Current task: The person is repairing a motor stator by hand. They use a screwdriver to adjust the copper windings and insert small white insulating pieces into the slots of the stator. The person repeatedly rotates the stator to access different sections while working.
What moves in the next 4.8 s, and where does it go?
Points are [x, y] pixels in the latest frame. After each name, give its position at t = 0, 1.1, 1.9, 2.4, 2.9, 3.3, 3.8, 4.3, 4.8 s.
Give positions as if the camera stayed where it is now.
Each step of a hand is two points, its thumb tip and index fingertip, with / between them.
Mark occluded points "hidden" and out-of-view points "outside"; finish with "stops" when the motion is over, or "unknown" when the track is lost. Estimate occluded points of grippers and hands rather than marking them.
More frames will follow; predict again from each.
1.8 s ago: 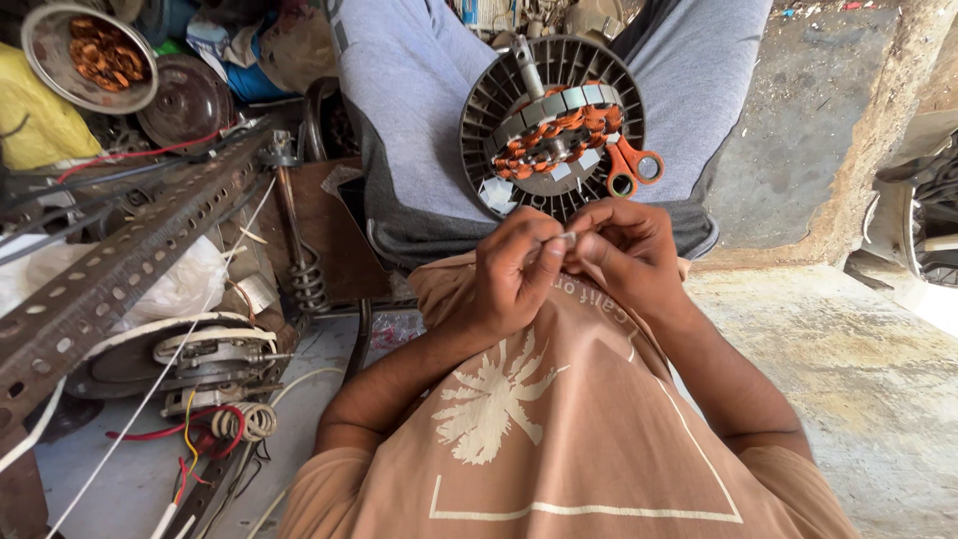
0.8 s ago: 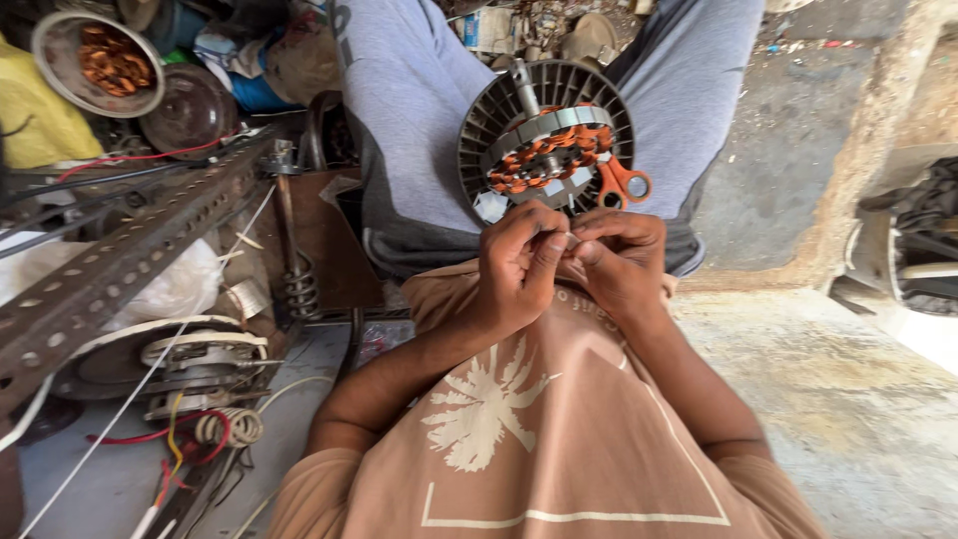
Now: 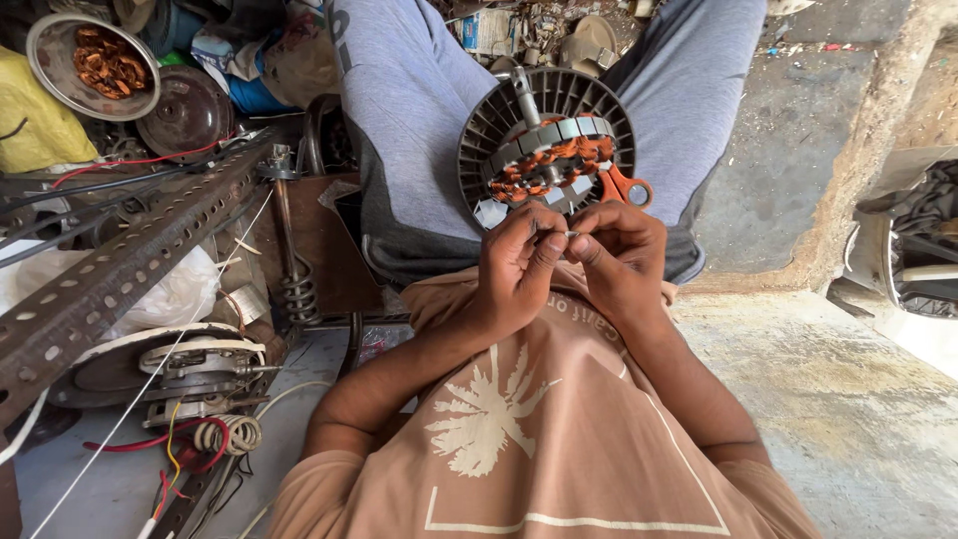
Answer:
motor stator with copper windings and shaft: [548, 159] [551, 143] [550, 145] [545, 141] [527, 120] [519, 111] [522, 108] [506, 90] [507, 95]
small white insulating piece: [572, 235] [569, 146] [554, 133] [554, 144] [552, 151] [550, 147] [545, 126] hidden hidden
left hand: [565, 236]/[564, 238] [557, 178]/[557, 163] [560, 183]/[555, 163] [555, 186]/[553, 158] [538, 149]/[512, 62] [529, 145]/[504, 62] [546, 144]/[500, 64] [535, 117]/[485, 56] [527, 141]/[487, 83]
right hand: [575, 246]/[584, 233] [577, 144]/[580, 139] [564, 133]/[561, 117] [571, 141]/[561, 128] [573, 152]/[556, 132] [552, 155]/[551, 130] [557, 138]/[574, 124] [552, 129]/[576, 101] [544, 136]/[567, 91]

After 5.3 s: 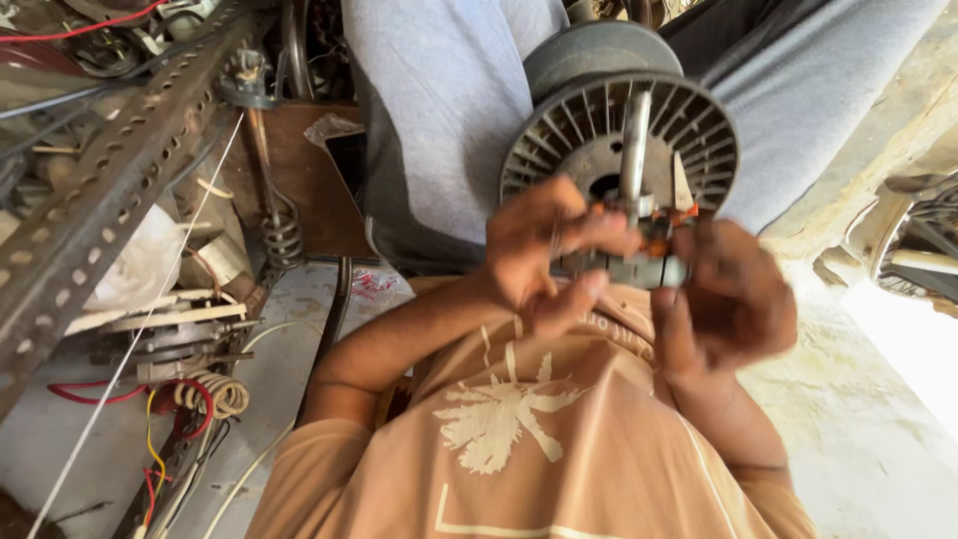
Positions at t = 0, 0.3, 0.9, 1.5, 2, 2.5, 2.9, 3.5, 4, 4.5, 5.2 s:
motor stator with copper windings and shaft: [626, 252] [623, 274] [653, 307] stops
small white insulating piece: hidden hidden [540, 259] [622, 345] [645, 350] [643, 359] [646, 373] [641, 375] [630, 372] [621, 368] [602, 345]
left hand: [593, 268]/[619, 211] [519, 226]/[525, 202] [536, 261]/[532, 256] [619, 368]/[613, 355] [640, 368]/[630, 358] [639, 376]/[634, 366] [643, 389]/[640, 377] [629, 383]/[628, 381] [613, 388]/[609, 376] [623, 377]/[614, 374] [596, 356]/[590, 347]
right hand: [670, 282]/[711, 264] [686, 285]/[722, 253] [686, 319]/[696, 314] [632, 341]/[636, 332] [646, 345]/[657, 333] [663, 352]/[653, 335] [662, 370]/[654, 358] [638, 381]/[642, 359] [621, 386]/[632, 378] [631, 369]/[629, 353] [605, 360]/[611, 341]

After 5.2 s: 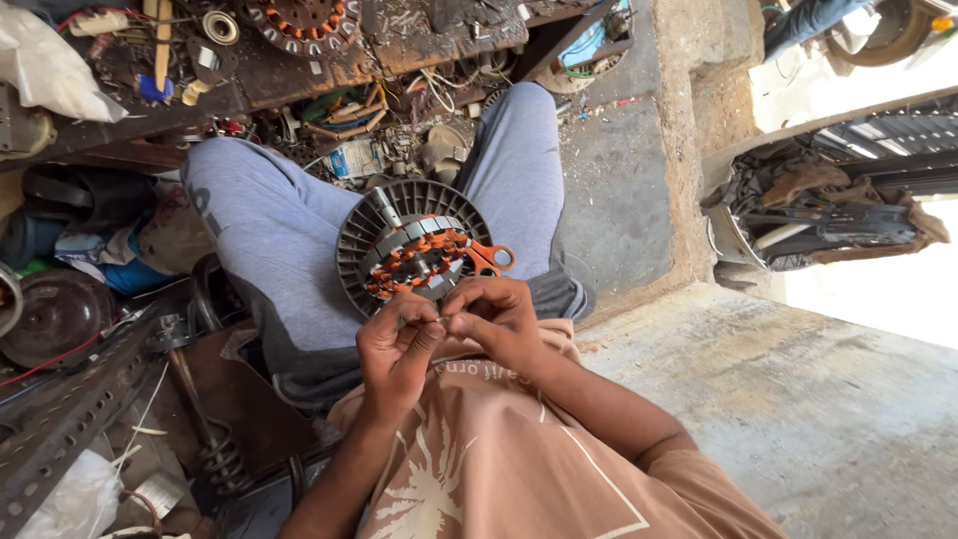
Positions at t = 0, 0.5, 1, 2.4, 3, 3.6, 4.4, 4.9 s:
small white insulating piece: [443, 319] [453, 286] [465, 250] [432, 254] [427, 252] [429, 259] [424, 261] [404, 247]
left hand: [441, 327]/[435, 324] [418, 298]/[395, 282] [436, 276]/[421, 259] [432, 276]/[421, 255] [416, 258]/[384, 205] [412, 259]/[380, 210] [404, 265]/[373, 212] [414, 260]/[353, 205]
right hand: [452, 329]/[451, 315] [492, 283]/[493, 274] [467, 242]/[473, 243] [440, 254]/[435, 245] [445, 262]/[424, 245] [447, 266]/[428, 253] [435, 264]/[421, 250] [418, 250]/[430, 236]

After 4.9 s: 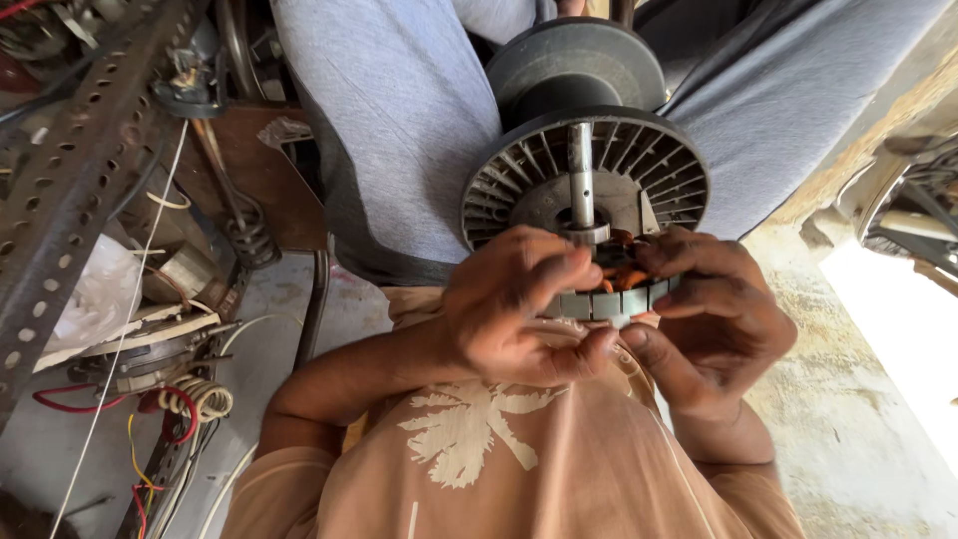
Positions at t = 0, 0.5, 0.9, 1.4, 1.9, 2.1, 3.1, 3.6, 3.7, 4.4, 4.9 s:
motor stator with copper windings and shaft: [594, 284] [589, 246] [585, 258] [608, 314] stops
small white insulating piece: hidden hidden hidden hidden [537, 306] [532, 316] [601, 428] [594, 436] [595, 434] [594, 428] [602, 440]
left hand: [614, 329]/[590, 241] [615, 290]/[581, 233] [591, 305]/[565, 248] [528, 357]/[510, 302] [545, 318]/[533, 304] [551, 335]/[539, 326] [600, 448]/[590, 438] [596, 451]/[580, 442] [597, 451]/[579, 441] [576, 429]/[577, 424] [598, 455]/[588, 439]
right hand: [631, 325]/[659, 305] [625, 294]/[668, 278] [602, 304]/[613, 262] [697, 386]/[779, 348] [670, 397]/[687, 390] [653, 395]/[672, 391] [617, 421]/[611, 406] [609, 434]/[606, 420] [609, 434]/[606, 420] [594, 426]/[601, 423] [609, 432]/[623, 429]

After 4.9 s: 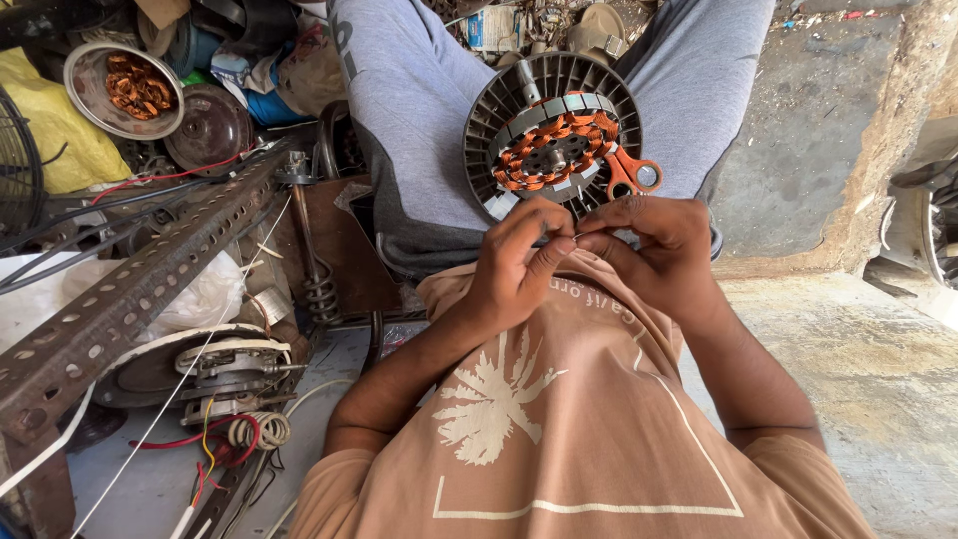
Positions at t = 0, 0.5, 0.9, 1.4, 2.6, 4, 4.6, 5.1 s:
motor stator with copper windings and shaft: [552, 142] [552, 142] [552, 142] [552, 142] [543, 125] [539, 134] [532, 134] [518, 110]
small white insulating piece: [576, 237] [579, 231] [584, 235] [584, 231] [563, 125] [555, 135] stops
left hand: [571, 237]/[563, 235] [569, 224]/[565, 231] [573, 227]/[571, 233] [572, 230]/[569, 229] [545, 158]/[548, 133] [551, 166]/[550, 141] [545, 169]/[547, 144] [529, 139]/[515, 72]
right hand: [585, 240]/[591, 224] [585, 241]/[586, 227] [599, 239]/[594, 224] [592, 236]/[590, 228] [575, 123]/[572, 116] [567, 130]/[568, 121] [561, 127]/[558, 121] [552, 134]/[550, 120]

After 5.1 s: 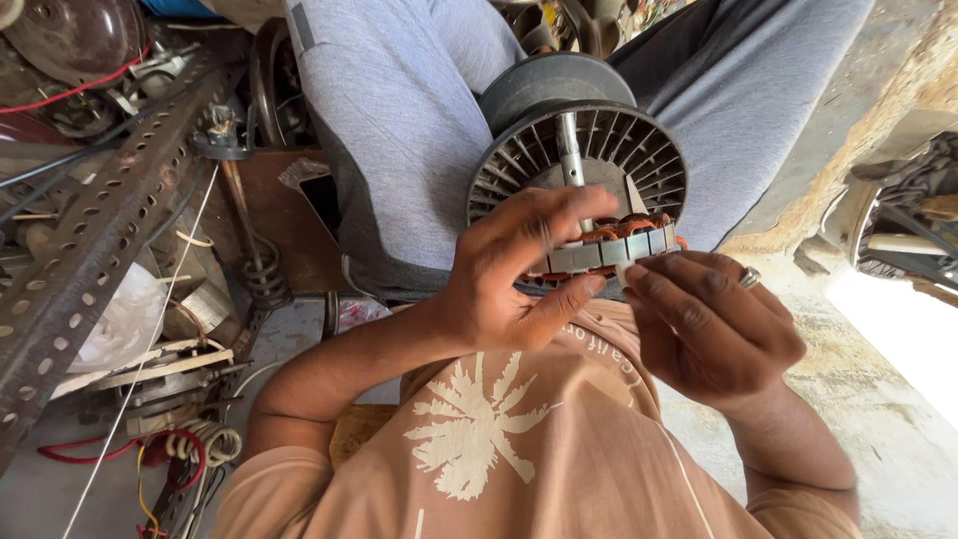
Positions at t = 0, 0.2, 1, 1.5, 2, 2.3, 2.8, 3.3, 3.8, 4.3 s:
motor stator with copper windings and shaft: [594, 252] [594, 236] [575, 172] [579, 176] [573, 246] [588, 297] [593, 262] [597, 235] stops
small white insulating piece: hidden hidden hidden hidden hidden hidden hidden hidden [511, 277] [517, 303]
left hand: [595, 275]/[605, 205] [592, 266]/[593, 169] [606, 234]/[567, 149] [604, 233]/[584, 146] [567, 277]/[515, 219] [502, 306]/[486, 273] [503, 278]/[496, 259] [507, 283]/[496, 268] [507, 285]/[498, 273] [511, 309]/[506, 305]
right hand: [625, 268]/[630, 261] [629, 266]/[628, 261] [626, 237]/[661, 221] [624, 239]/[669, 207] [577, 297]/[590, 234] [604, 393]/[681, 272] [591, 304]/[613, 296] [653, 317]/[688, 307] [650, 319]/[672, 315] [603, 329]/[616, 313]

